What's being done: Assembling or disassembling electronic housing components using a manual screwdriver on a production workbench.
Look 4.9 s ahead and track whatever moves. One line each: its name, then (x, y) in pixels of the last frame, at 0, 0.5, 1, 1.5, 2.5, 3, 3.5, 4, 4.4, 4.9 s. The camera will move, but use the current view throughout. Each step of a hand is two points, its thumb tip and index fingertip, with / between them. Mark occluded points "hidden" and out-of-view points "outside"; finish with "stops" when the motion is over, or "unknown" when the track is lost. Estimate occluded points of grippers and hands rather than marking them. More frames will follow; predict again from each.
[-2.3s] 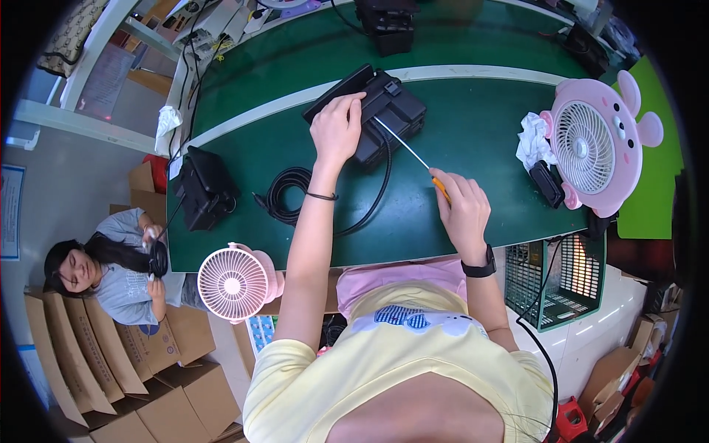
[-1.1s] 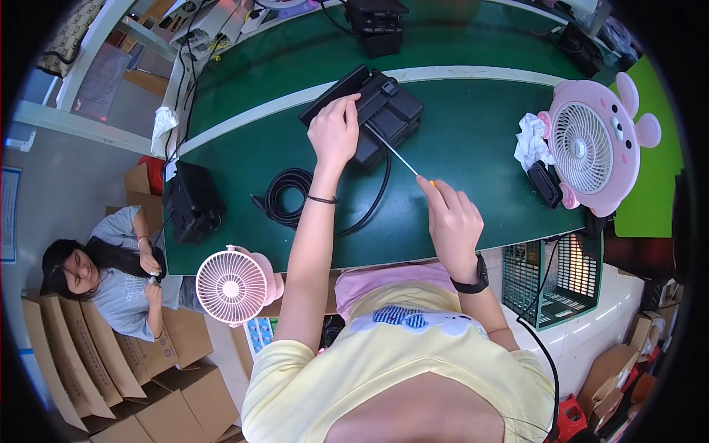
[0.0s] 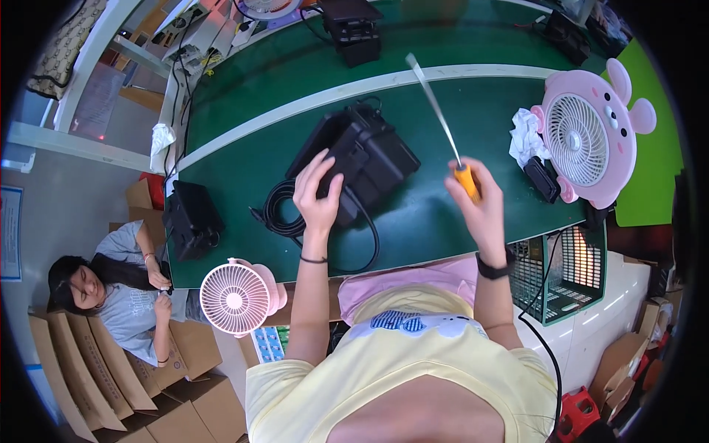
screwdriver with orange handle: (458, 161) (447, 143) (446, 141) (457, 155) (478, 150) (473, 155) (458, 140) (463, 154) (466, 166) (465, 167)
black plastic housing with panel: (357, 161) (395, 199) (359, 179) (234, 152) stops
black plastic housing with panel: (352, 30) (352, 30) (352, 30) (352, 30) (390, 131) (392, 158) (371, 133) (389, 167) (395, 172) (394, 172)
coiled black cable: hidden hidden hidden hidden hidden hidden hidden (392, 177) (393, 177) (294, 172)
left hand: (340, 173)/(331, 160) (407, 249)/(389, 188) (378, 218)/(354, 157) (326, 86)/(318, 71) (359, 151)/(396, 117) (369, 159)/(376, 123) (397, 149)/(384, 121) (412, 215)/(411, 194) (385, 181)/(376, 155) (361, 222)/(349, 198)
right hand: (444, 183)/(450, 163) (426, 160)/(435, 145) (436, 154)/(436, 142) (450, 169)/(456, 155) (469, 160)/(471, 148) (460, 164)/(467, 149) (443, 148)/(452, 137) (445, 170)/(456, 149) (450, 182)/(462, 162) (450, 182)/(461, 163)

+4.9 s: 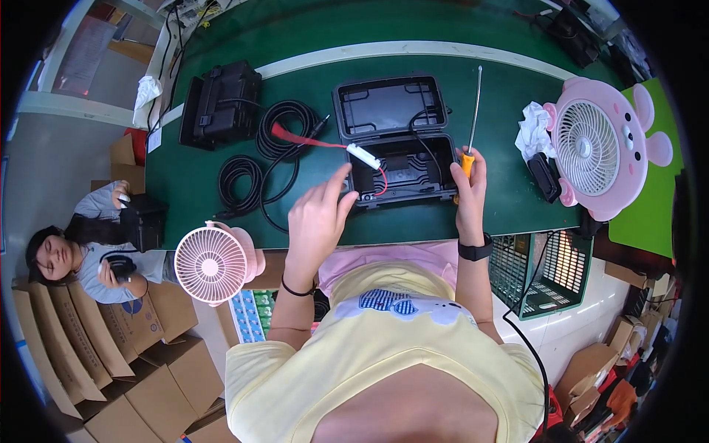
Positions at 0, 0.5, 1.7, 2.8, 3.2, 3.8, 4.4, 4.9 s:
screwdriver with orange handle: (470, 151) (469, 152) (488, 99) (462, 165) (459, 166) (462, 137) (470, 155) (475, 144)
black plastic housing with panel: (397, 144) (396, 143) (398, 131) (379, 159) (377, 159) (380, 141) (383, 140) (380, 132)
left hand: (353, 192)/(343, 165) (411, 213)/(397, 181) (396, 185)/(376, 164) (417, 218)/(422, 182) (360, 206)/(349, 188) (372, 177)/(344, 166) (364, 167)/(335, 151) (365, 148)/(340, 137)
right hand: (452, 163)/(466, 145) (453, 164)/(466, 145) (458, 112)/(474, 97) (431, 157)/(451, 155) (430, 152)/(453, 156) (440, 141)/(454, 134) (442, 150)/(451, 151) (451, 144)/(453, 142)

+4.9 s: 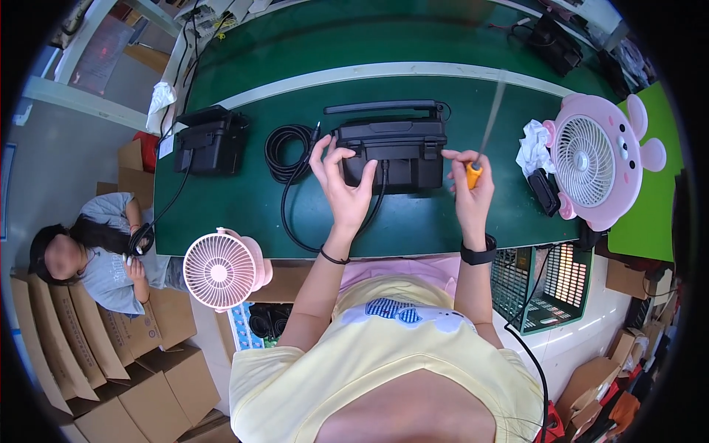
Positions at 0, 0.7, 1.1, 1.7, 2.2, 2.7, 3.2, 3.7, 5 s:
screwdriver with orange handle: (477, 161) (449, 156) (462, 130) (415, 147) (424, 142) (423, 127) (422, 128) (439, 167) (423, 177)
black plastic housing with panel: (389, 148) (385, 145) (387, 146) (383, 126) (383, 124) (384, 120) (385, 121) (376, 103) (378, 102)
left hand: (374, 164)/(351, 152) (374, 164)/(349, 152) (374, 169)/(352, 163) (366, 142)/(347, 122) (372, 169)/(363, 129) (374, 134)/(371, 110) (394, 122)/(386, 88) (386, 99)/(363, 74) (356, 79)/(359, 78)
right hand: (455, 161)/(457, 159) (431, 160)/(443, 155) (440, 133)/(451, 136) (412, 157)/(422, 145) (424, 160)/(427, 141) (421, 154)/(422, 115) (417, 149)/(421, 111) (439, 184)/(447, 158) (426, 190)/(424, 168)

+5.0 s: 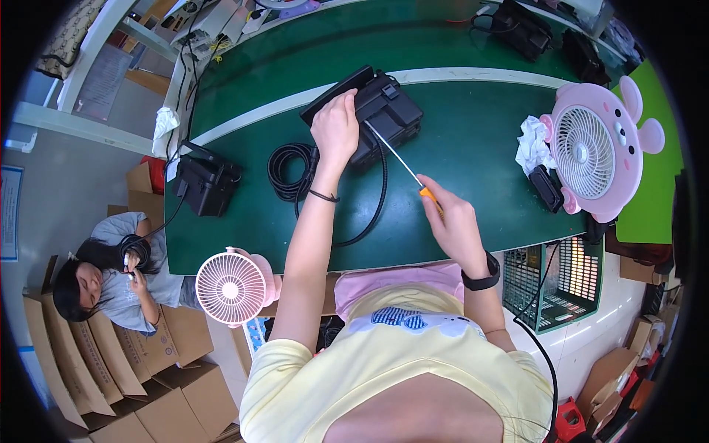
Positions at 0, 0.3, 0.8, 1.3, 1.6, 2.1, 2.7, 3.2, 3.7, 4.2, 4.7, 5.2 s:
screwdriver with orange handle: (421, 185) (407, 184) (402, 188) (484, 177) (479, 151) (480, 153) (477, 163) (469, 165) (453, 120) (451, 52) (462, 39) (402, 136)
black plastic housing with panel: (370, 115) (370, 115) (369, 114) (376, 130) (386, 161) (379, 173) (272, 153) (218, 167) stops
black plastic housing with panel: (522, 30) (522, 30) (522, 30) (522, 30) (522, 30) (522, 30) (522, 30) (522, 30) (522, 30) (522, 30) outside (407, 74)
left hand: (348, 94)/(352, 92) (348, 94)/(352, 92) (349, 94)/(352, 89) (344, 123)/(354, 111) (387, 185)/(391, 172) (427, 221)/(440, 199) (332, 164)/(327, 139) (256, 148)/(241, 137) (375, 172)/(372, 153) (390, 187)/(388, 168) (390, 182)/(386, 163) (322, 155)/(310, 142)
right hand: (426, 198)/(422, 176) (415, 202)/(413, 180) (410, 202)/(411, 179) (466, 196)/(475, 175) (454, 160)/(465, 151) (448, 164)/(465, 152) (455, 171)/(464, 162) (454, 174)/(458, 166) (442, 126)/(440, 118) (451, 58)/(454, 52) (453, 42)/(460, 41) (393, 148)/(396, 148)

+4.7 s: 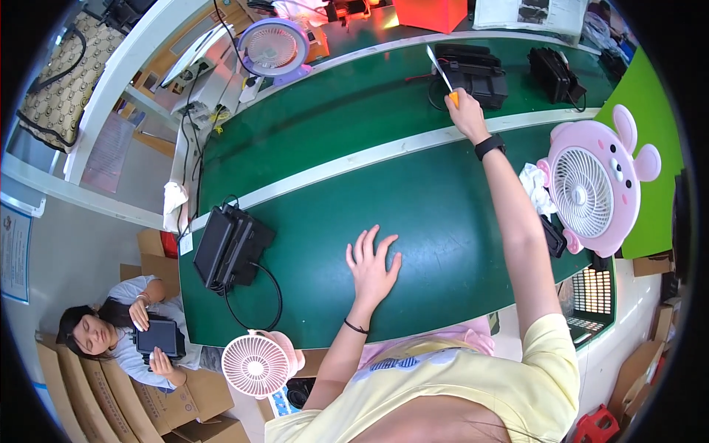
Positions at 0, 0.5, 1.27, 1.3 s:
screwdriver with orange handle: (452, 92) (405, 217) (473, 238) (474, 239)
black plastic housing with panel: (470, 76) (407, 184) (388, 260) (387, 259)
left hand: (397, 255)/(392, 237) (330, 243)/(317, 230) (426, 307)/(421, 288) (421, 302)/(416, 284)
right hand: (443, 97)/(450, 94) (397, 231)/(400, 228) (449, 257)/(459, 242) (450, 258)/(460, 243)

